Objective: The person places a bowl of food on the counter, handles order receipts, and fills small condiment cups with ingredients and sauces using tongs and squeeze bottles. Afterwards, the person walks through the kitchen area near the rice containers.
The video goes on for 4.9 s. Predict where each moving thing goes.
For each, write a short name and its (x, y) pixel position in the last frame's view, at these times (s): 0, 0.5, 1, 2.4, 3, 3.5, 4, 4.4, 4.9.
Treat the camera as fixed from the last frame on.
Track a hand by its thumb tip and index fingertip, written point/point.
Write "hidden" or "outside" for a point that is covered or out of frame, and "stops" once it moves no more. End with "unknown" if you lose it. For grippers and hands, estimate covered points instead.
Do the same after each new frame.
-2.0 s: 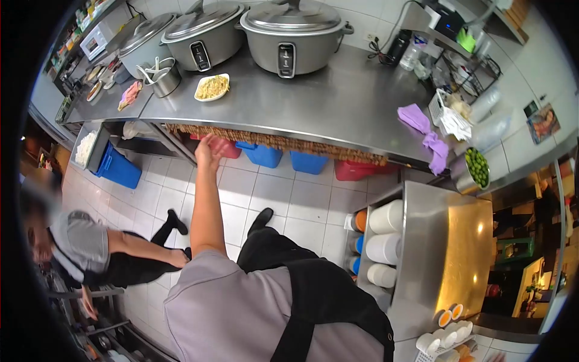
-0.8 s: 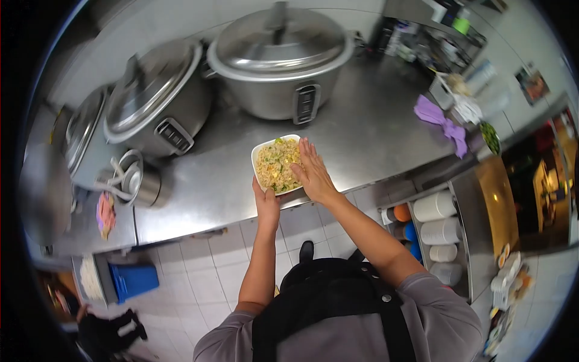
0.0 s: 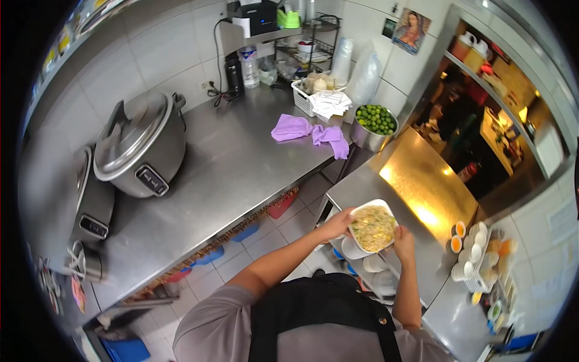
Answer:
white square bowl of fried rice: (373, 226) (428, 204) (424, 204) (427, 200) stops
serving spoon: hidden hidden hidden hidden (343, 240) (432, 218) hidden hidden hidden
left hand: (352, 217)/(356, 209) (269, 247)/(270, 251) (154, 294)/(156, 293) (152, 316)/(155, 313) (331, 245)/(331, 235) (329, 207)/(329, 204) (295, 66)/(292, 67) outside (269, 2)/(259, 5)
right hand: (397, 226)/(396, 228) (433, 222)/(430, 221) (413, 216)/(406, 219) (331, 237)/(330, 245) (345, 249)/(351, 237) (436, 224)/(436, 219) (443, 220)/(446, 212) (440, 194)/(435, 198) (320, 31)/(326, 27)

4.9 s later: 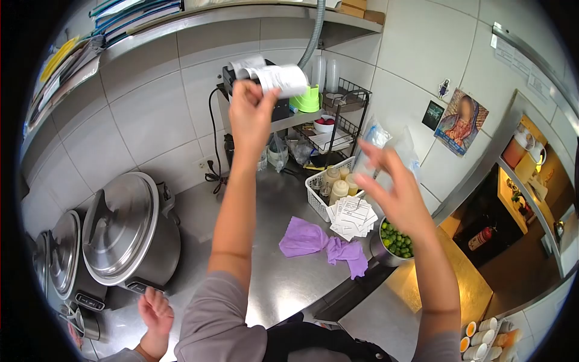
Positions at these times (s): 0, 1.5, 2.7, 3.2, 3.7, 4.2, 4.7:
short order receipt: hidden (501, 50) (502, 51) (475, 95) (378, 206) (380, 213) (392, 322)
long order receipt: (281, 81) (548, 108) hidden hidden hidden hidden hidden
white paper receipt copy: (246, 64) (150, 255) hidden hidden hidden hidden hidden
left hand: (275, 90)/(258, 96) (155, 265)/(145, 243) (495, 48)/(488, 51) (455, 88)/(466, 75) (352, 199)/(366, 189) (376, 223)/(378, 200) (381, 322)/(395, 314)
right hand: (361, 177)/(370, 161) (555, 113)/(555, 103) (533, 304)/(538, 285) (561, 215)/(561, 209) (566, 207)/(568, 207) (511, 286)/(511, 277) (394, 321)/(395, 320)

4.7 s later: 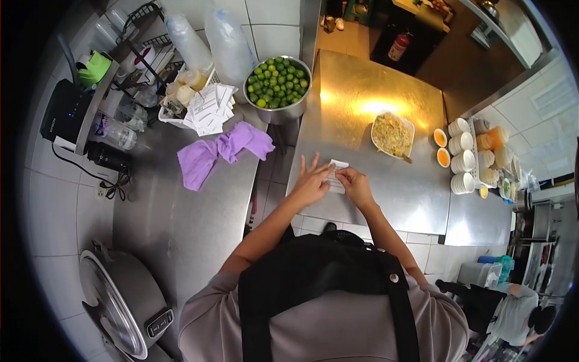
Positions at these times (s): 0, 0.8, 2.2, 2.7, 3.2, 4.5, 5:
short order receipt: (337, 176) (307, 155) (212, 108) (212, 108) (212, 108) (212, 108) hidden
left hand: (325, 184)/(333, 166) (301, 164)/(305, 146) (203, 160)/(200, 155) (237, 159)/(236, 148) (268, 177)/(269, 164) unknown
right hand: (338, 175)/(339, 173) (361, 178)/(369, 177) (250, 152)/(256, 147) (387, 167)/(387, 159) (396, 146)/(391, 142) (358, 201)/(346, 203) (365, 200)/(355, 192)

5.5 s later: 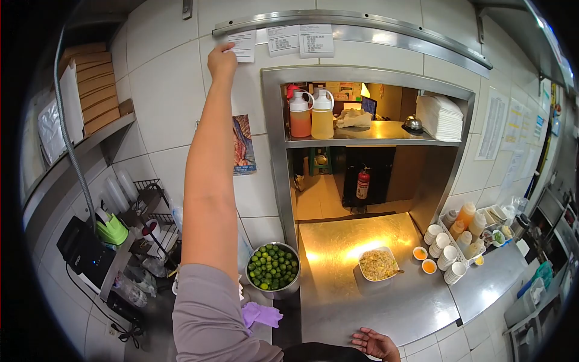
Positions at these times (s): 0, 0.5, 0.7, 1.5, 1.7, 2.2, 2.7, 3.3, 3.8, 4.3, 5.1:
small order receipt: (241, 47) (240, 43) (228, 45) (228, 45) (228, 45) (228, 45) (228, 45) (228, 45) (228, 45) hidden hidden
medium order receipt: (283, 41) (283, 41) (283, 41) (261, 45) (260, 41) (253, 42) (253, 42) (253, 42) (253, 42) hidden hidden
long order receipt: (316, 41) (316, 41) (316, 41) (316, 41) (316, 41) (318, 39) (286, 49) (285, 42) (282, 42) hidden hidden
left hand: (230, 55)/(234, 45) (230, 44)/(225, 36) (265, 40)/(248, 36) (248, 46)/(250, 40) (250, 39)/(250, 33) (310, 37)/(297, 39) (278, 55)/(277, 46) (291, 50)/(281, 39) (312, 77)/(301, 58) (331, 257)/(337, 250) (468, 281)/(460, 269)
right hand: (372, 334)/(361, 330) (373, 332)/(360, 330) (374, 331)/(359, 330) (375, 330)/(359, 329) (375, 330)/(359, 329) (376, 330)/(359, 329) (374, 330)/(357, 328) (374, 329)/(357, 328) (373, 331)/(359, 329) (370, 335)/(362, 338) (492, 342)/(486, 344)

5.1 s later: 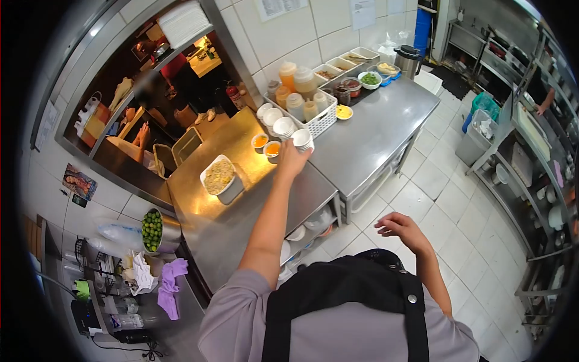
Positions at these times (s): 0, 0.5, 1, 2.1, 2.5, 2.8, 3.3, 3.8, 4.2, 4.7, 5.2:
small white condiment cup: (301, 138) (300, 136) (363, 122) (390, 90) (379, 84) (378, 80) (380, 83) (369, 67) (355, 54) (362, 48) (364, 83)
small white condiment cup: hidden hidden (362, 130) (396, 106) stops
metal tongs: (353, 59) (353, 59) (353, 59) (356, 55) (346, 50) (354, 44) (351, 49) (354, 44) (357, 34) (361, 35) (357, 39)
left hand: (310, 150)/(293, 140) (309, 136)/(290, 135) (369, 131)/(353, 118) (399, 96)/(381, 88) (389, 90)/(366, 81) (389, 86)/(366, 76) (390, 87)/(367, 77) (379, 71)/(357, 58) (363, 58)/(344, 41) (371, 51)/(348, 36) (376, 83)/(348, 73)
right hand: (383, 223)/(378, 226) (423, 178)/(417, 181) (393, 76)/(393, 69) (365, 50)/(367, 50) (347, 42)/(351, 41) (354, 34)/(358, 34) (351, 40)/(355, 39) (355, 34)/(359, 34) (359, 24)/(363, 25) (362, 26)/(366, 24) (358, 28)/(362, 29)

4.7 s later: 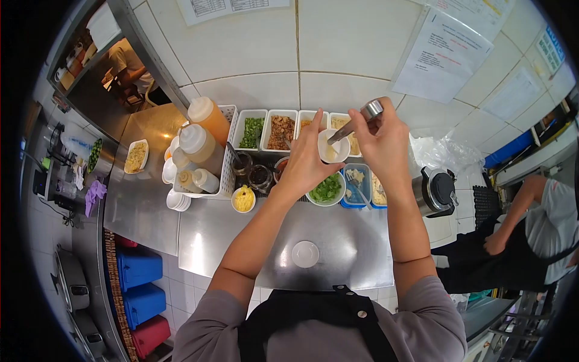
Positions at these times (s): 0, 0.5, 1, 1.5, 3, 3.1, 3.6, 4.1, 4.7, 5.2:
small white condiment cup: (333, 147) (256, 211) (211, 237) (210, 233) (210, 233) (210, 233) (210, 233) (210, 233) (208, 234) (167, 228)
small white condiment cup: (305, 254) (305, 254) (305, 254) (305, 254) (306, 187) (303, 191) (244, 244) (232, 242) (222, 244) (176, 256)
metal tongs: (356, 122) (362, 115) (349, 120) (352, 120) (332, 162) (347, 148) (359, 128) (343, 135) (343, 140) (343, 140)
left hand: (341, 166)/(318, 110) (271, 227)/(231, 188) (226, 241)/(192, 229) (298, 268)/(276, 231) (316, 207)/(285, 154) (312, 209)/(281, 159) (258, 253)/(228, 233) (241, 248)/(208, 237) (217, 245)/(186, 222) (172, 240)/(147, 217)
right hand: (350, 114)/(366, 114) (365, 104)/(376, 109) (350, 109)/(361, 110) (352, 109)/(364, 111) (329, 154)/(341, 151) (352, 137)/(361, 135) (357, 129)/(367, 128) (347, 141)/(355, 135) (230, 254)/(235, 224) (184, 264)/(191, 238)

